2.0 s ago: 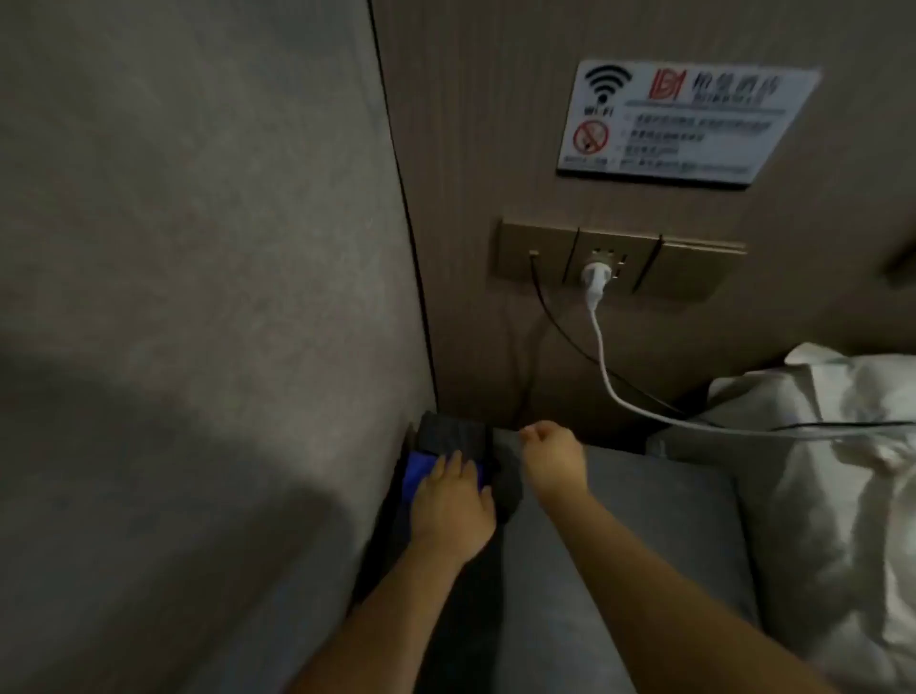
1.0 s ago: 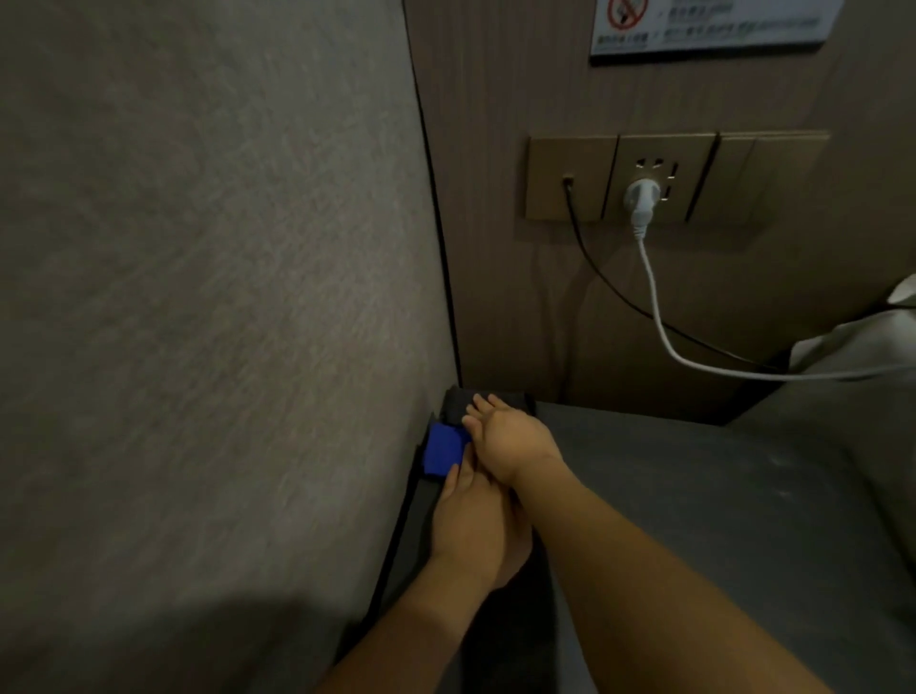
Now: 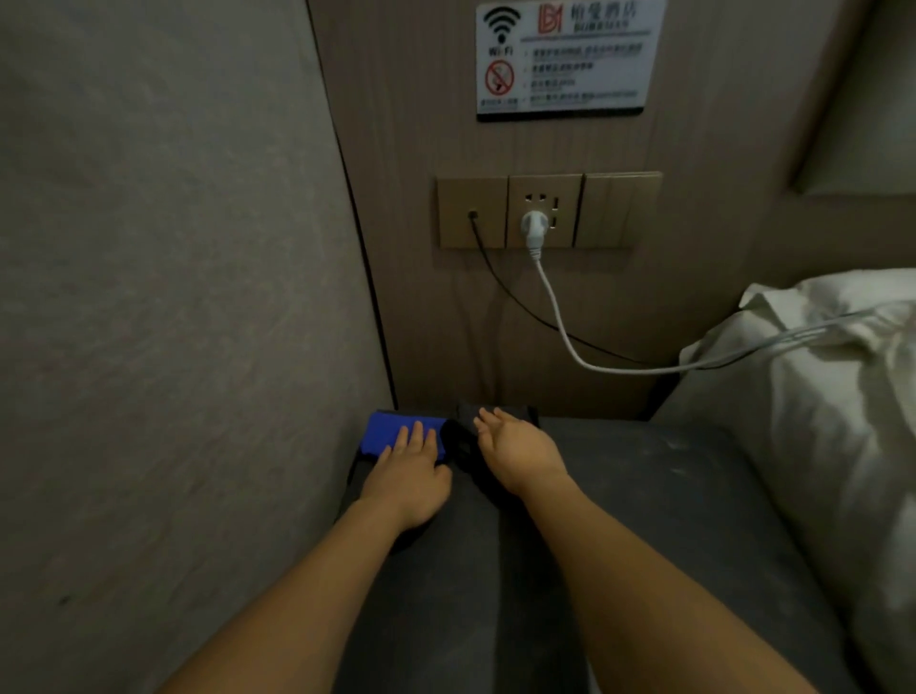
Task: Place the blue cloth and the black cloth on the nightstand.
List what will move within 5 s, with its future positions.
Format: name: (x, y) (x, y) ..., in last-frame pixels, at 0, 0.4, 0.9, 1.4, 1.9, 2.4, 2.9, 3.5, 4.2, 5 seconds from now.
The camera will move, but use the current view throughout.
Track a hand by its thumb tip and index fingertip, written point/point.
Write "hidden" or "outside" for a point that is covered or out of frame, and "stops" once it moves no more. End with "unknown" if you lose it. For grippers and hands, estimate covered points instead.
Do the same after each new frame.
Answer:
blue cloth with black trim: (405, 436) (409, 432) (410, 434) (409, 436) (410, 431) (416, 422) (422, 423) (387, 405) (409, 422) (410, 433)
black cloth: (495, 422) (576, 423) (670, 434) (707, 448) (614, 446) (494, 454) (488, 456) (438, 454) (442, 480) (705, 463)
left hand: (444, 462)/(431, 421) (445, 456)/(430, 418) (448, 461)/(431, 420) (450, 464)/(431, 423) (432, 460)/(426, 440) (414, 418)/(402, 419) (435, 439)/(419, 422) (388, 419)/(388, 411) (420, 426)/(420, 420) (406, 507)/(410, 461)
right hand: (480, 425)/(477, 408) (568, 428)/(559, 403) (658, 436)/(648, 417) (693, 451)/(684, 431) (595, 452)/(596, 431) (471, 467)/(477, 441) (470, 465)/(468, 443) (405, 474)/(419, 439) (403, 512)/(404, 507) (687, 483)/(680, 450)

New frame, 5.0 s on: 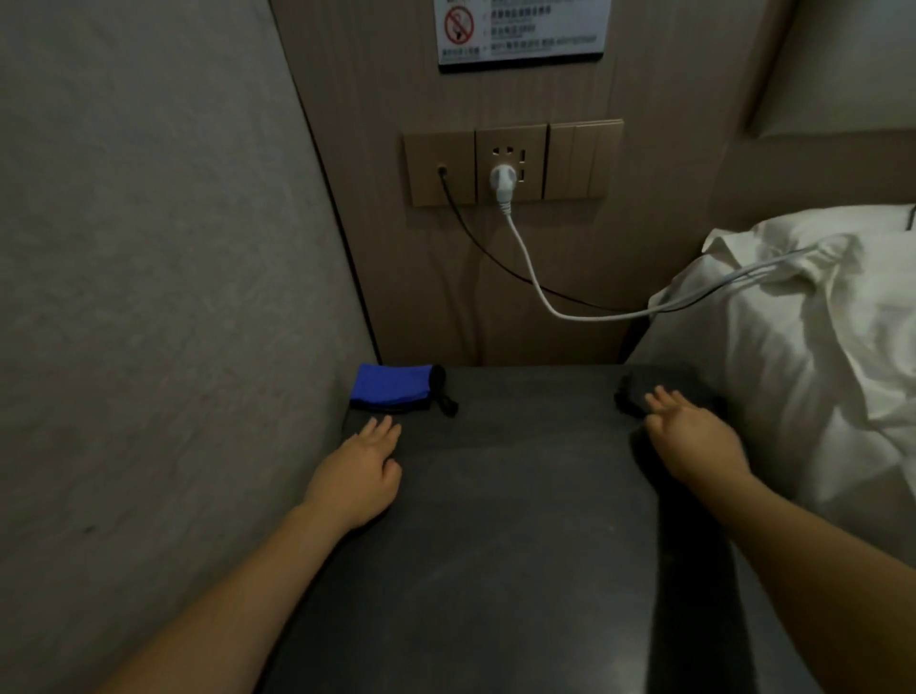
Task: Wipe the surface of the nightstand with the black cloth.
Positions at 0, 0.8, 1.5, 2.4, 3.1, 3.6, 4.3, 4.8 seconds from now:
black cloth: (664, 393) (603, 438) (373, 476) (715, 458) (584, 491) (414, 501) (408, 525) (656, 512)
left hand: (395, 454)/(396, 413) (391, 429)/(394, 415) (394, 420)/(387, 447) (403, 459)/(396, 418) (398, 454)/(396, 419) (389, 441)/(386, 418) (395, 437)/(396, 419) (395, 438)/(394, 418)
right hand: (650, 413)/(645, 387) (577, 449)/(581, 433) (334, 529)/(339, 523) (702, 481)/(696, 445) (555, 538)/(560, 520) (380, 547)/(389, 534) (378, 585)/(372, 569) (643, 558)/(625, 542)

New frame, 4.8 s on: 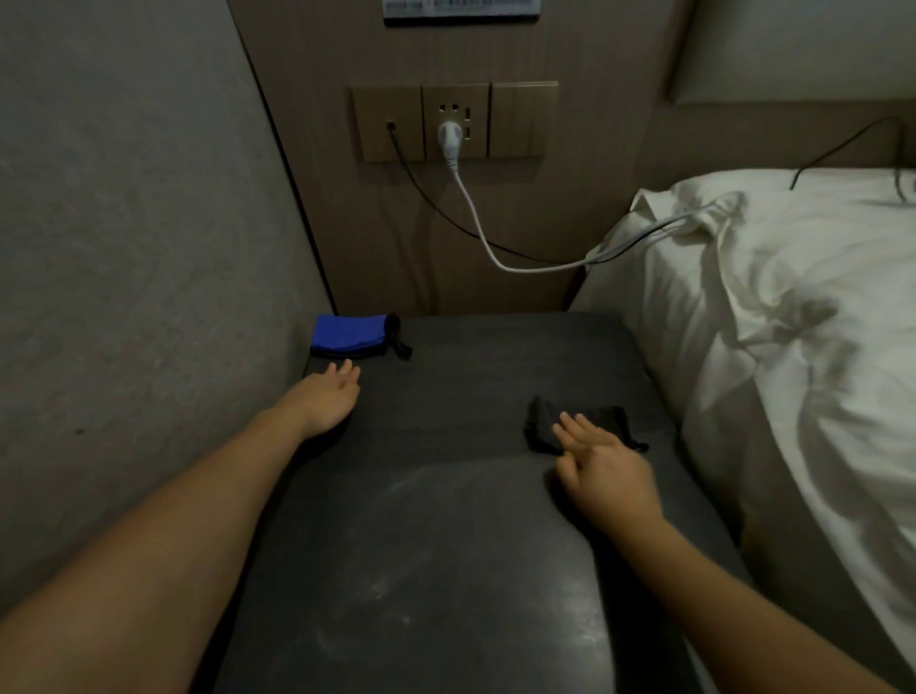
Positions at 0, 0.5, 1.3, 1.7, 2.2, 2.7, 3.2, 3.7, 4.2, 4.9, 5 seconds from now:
black cloth: (578, 426) (598, 346) (620, 364) (625, 421) (383, 456) (330, 474) (381, 483) (601, 461) (655, 438) (520, 483) (470, 486)
left hand: (354, 378)/(353, 363) (353, 381)/(355, 361) (359, 385)/(356, 362) (359, 397)/(353, 365) (359, 391)/(351, 364) (361, 398)/(353, 366) (360, 397)/(353, 366) (362, 399)/(354, 365) (358, 423)/(355, 387) (353, 428)/(354, 401) (350, 425)/(352, 401)
right hand: (566, 461)/(555, 454) (582, 358)/(581, 337) (606, 375)/(602, 351) (608, 440)/(604, 412) (349, 500)/(360, 489) (251, 536)/(271, 527) (352, 533)/(350, 520) (581, 501)/(576, 495) (639, 461)/(635, 431) (488, 530)/(494, 519) (436, 536)/(443, 521)

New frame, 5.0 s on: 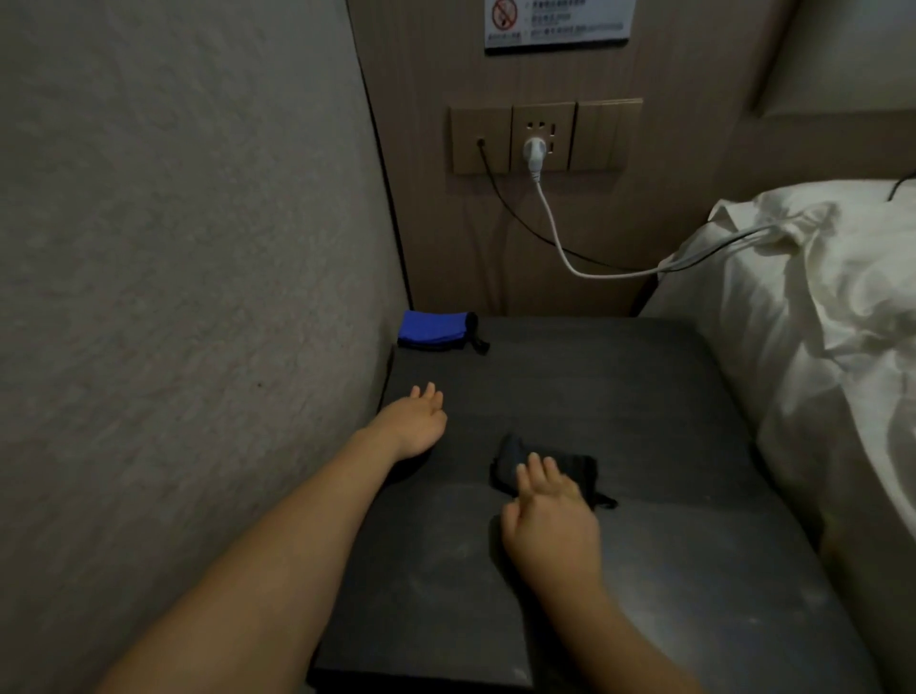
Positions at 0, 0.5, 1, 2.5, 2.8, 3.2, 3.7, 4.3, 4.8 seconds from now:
black cloth: (545, 469) (418, 470) (409, 473) (739, 483) (750, 469) (750, 504) (458, 491) (401, 501) (410, 518)
left hand: (437, 407)/(437, 387) (437, 409)/(437, 388) (437, 406)/(436, 387) (445, 435)/(439, 391) (446, 435)/(439, 390) (444, 432)/(439, 391) (440, 421)/(437, 394) (437, 422)/(433, 389) (427, 418)/(387, 383)
right hand: (516, 509)/(518, 501) (376, 512)/(380, 507) (363, 521)/(367, 509) (725, 512)/(715, 485) (732, 495)/(728, 468) (724, 528)/(723, 513) (424, 532)/(429, 524) (340, 571)/(348, 552) (366, 582)/(359, 568)

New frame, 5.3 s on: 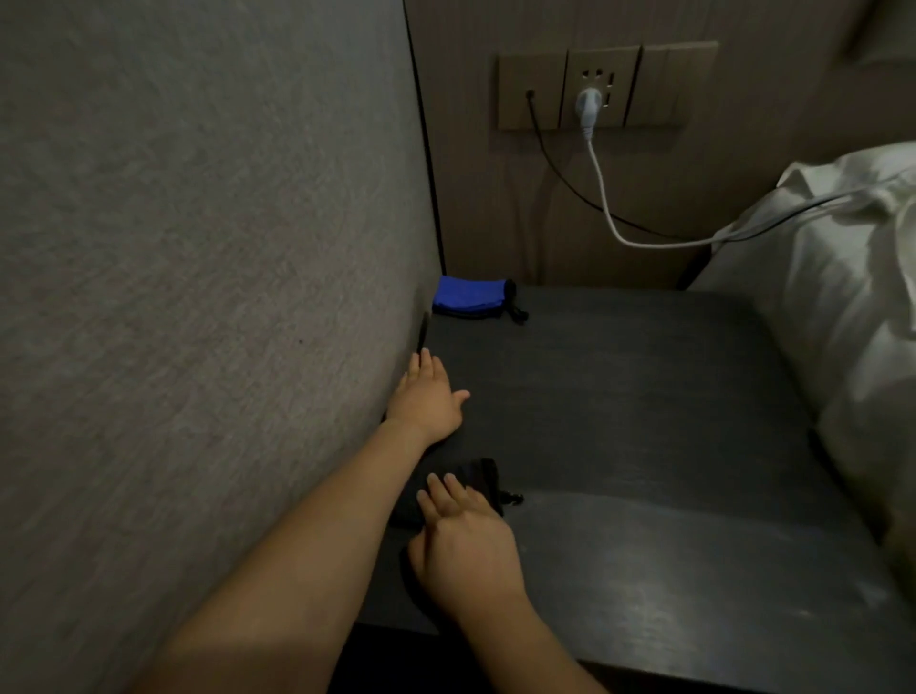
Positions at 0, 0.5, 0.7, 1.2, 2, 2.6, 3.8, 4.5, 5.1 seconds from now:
black cloth: (448, 489) (540, 510) (612, 509) (799, 505) (802, 536) (508, 509) (580, 562) (804, 489) (838, 568)
left hand: (461, 389)/(427, 351) (459, 391)/(436, 352) (458, 393)/(441, 353) (457, 397)/(440, 354) (466, 418)/(456, 382) (454, 408)/(451, 383) (453, 410)/(451, 382) (458, 413)/(458, 383) (470, 427)/(460, 384)
right hand: (415, 547)/(405, 532) (519, 563)/(506, 542) (591, 562)/(580, 534) (774, 541)/(767, 501) (763, 568)/(765, 544) (467, 570)/(478, 543) (561, 629)/(542, 597) (779, 513)/(771, 474) (798, 594)/(800, 547)

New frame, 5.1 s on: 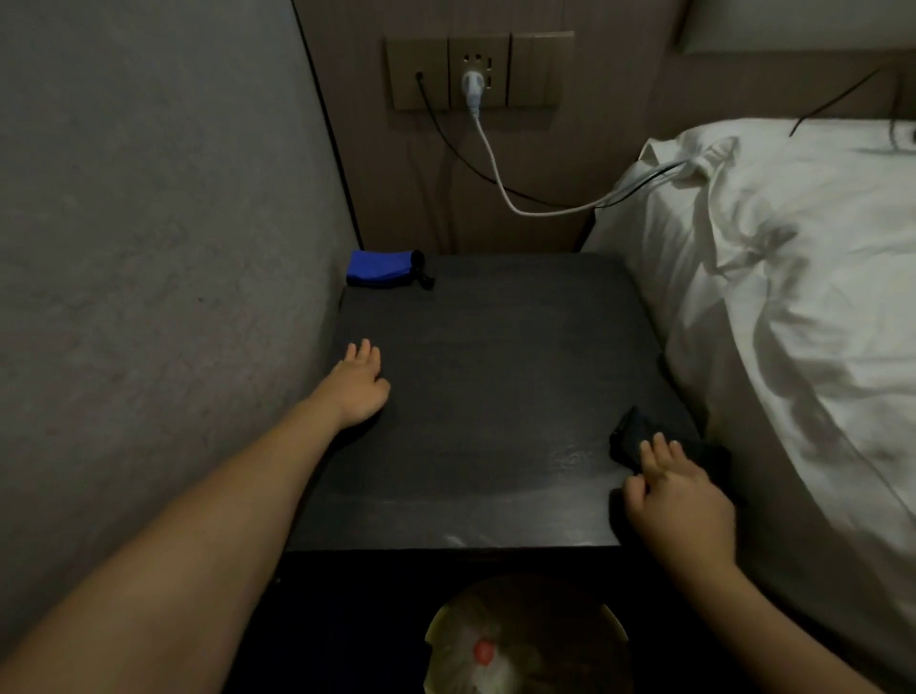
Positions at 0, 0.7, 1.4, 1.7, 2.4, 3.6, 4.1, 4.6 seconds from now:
black cloth: (668, 451) (369, 470) (344, 494) (415, 499) (616, 464) (460, 482) (332, 498) (377, 526)
left hand: (382, 380)/(373, 344) (354, 367)/(352, 352) (368, 374)/(369, 358) (370, 375)/(369, 357) (387, 402)/(374, 367) (357, 385)/(356, 368) (345, 384)/(349, 363) (363, 386)/(366, 367)
right hand: (640, 474)/(645, 442) (330, 531)/(347, 511) (304, 577)/(309, 540) (384, 576)/(379, 538) (601, 517)/(596, 487) (426, 536)/(434, 517) (284, 561)/(293, 541) (350, 615)/(344, 574)

